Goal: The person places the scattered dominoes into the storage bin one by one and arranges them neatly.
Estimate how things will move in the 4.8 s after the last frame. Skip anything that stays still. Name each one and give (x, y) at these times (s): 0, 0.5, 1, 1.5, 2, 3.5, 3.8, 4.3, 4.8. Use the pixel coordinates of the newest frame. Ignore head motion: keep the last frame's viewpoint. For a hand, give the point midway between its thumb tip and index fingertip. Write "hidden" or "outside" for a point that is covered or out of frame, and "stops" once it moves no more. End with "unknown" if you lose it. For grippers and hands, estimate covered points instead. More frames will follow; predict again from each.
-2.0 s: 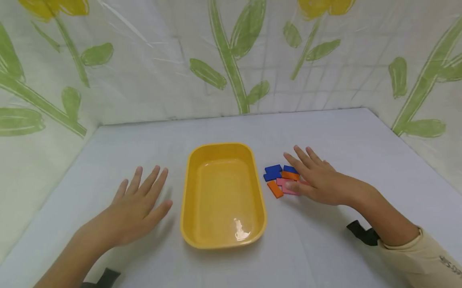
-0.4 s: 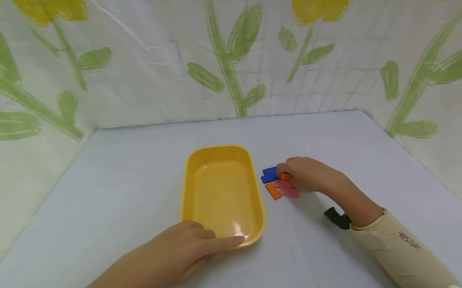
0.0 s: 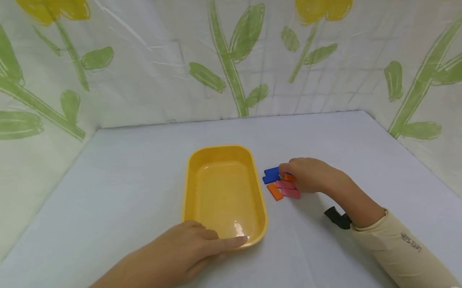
orange domino: (288, 178) (292, 178) (295, 178) (300, 179) (294, 173) (249, 170) (244, 176) (235, 184) (230, 187)
right hand: (286, 184) (288, 184) (289, 185) (295, 183) (289, 180) (243, 176) (239, 180) (230, 187) (227, 189)

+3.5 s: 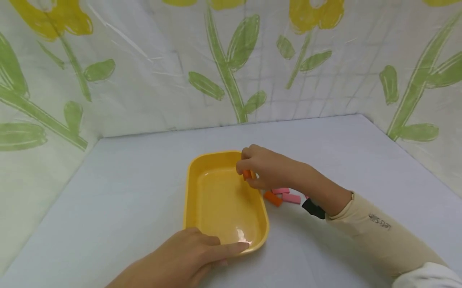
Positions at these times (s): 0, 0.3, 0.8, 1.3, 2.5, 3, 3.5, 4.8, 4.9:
orange domino: (247, 174) (243, 181) (234, 189) (229, 192) (207, 185) stops
right hand: (242, 181) (238, 185) (229, 191) (226, 194) (218, 214) (217, 208) (251, 184) (271, 204) (271, 201)

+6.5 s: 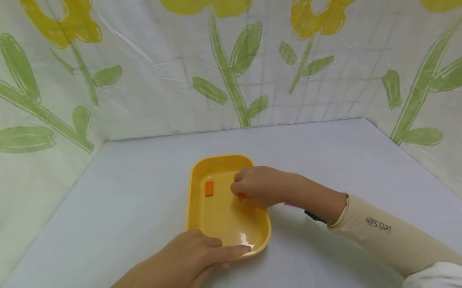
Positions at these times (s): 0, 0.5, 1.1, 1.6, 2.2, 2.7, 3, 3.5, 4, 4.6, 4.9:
orange domino: (242, 196) (238, 203) (237, 205) (235, 197) (221, 189) (217, 188) stops
right hand: (239, 200) (235, 206) (235, 208) (239, 218) (227, 216) (223, 215) (222, 217) (225, 204) (267, 161) (273, 184) (267, 189)

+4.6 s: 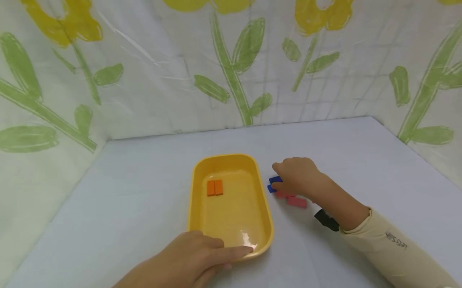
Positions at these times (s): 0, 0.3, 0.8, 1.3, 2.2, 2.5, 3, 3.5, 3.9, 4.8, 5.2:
blue domino: (274, 188) (273, 187) (273, 190) (275, 193) (259, 180) (254, 183) (244, 189) (238, 188) (232, 187) (224, 187) (225, 188)
right hand: (276, 184) (270, 189) (269, 193) (271, 197) (254, 186) (249, 189) (243, 197) (236, 191) (226, 188) (215, 186) (226, 184)

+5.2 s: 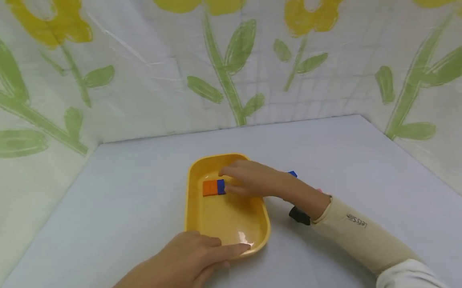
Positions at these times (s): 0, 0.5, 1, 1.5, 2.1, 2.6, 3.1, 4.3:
blue domino: (280, 190) (280, 190) (280, 190) (280, 188) (278, 184) (274, 175) (260, 171) (234, 186)
right hand: (221, 183) (269, 170) (276, 191) (275, 193) (275, 189) (270, 180) (253, 176) (227, 190)

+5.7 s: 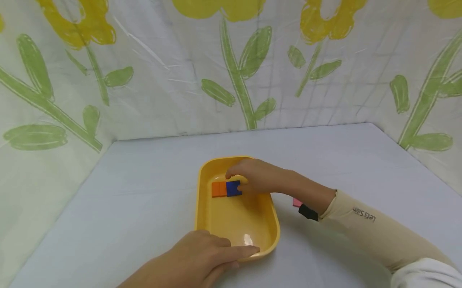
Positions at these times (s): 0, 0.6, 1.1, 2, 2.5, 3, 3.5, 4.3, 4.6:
blue domino: (295, 184) (295, 184) (292, 180) (288, 174) (273, 163) (255, 176) (247, 187) (243, 188) (244, 188)
right hand: (231, 185) (276, 172) (291, 181) (281, 177) (267, 169) (247, 180) (240, 187) (235, 187) (235, 187)

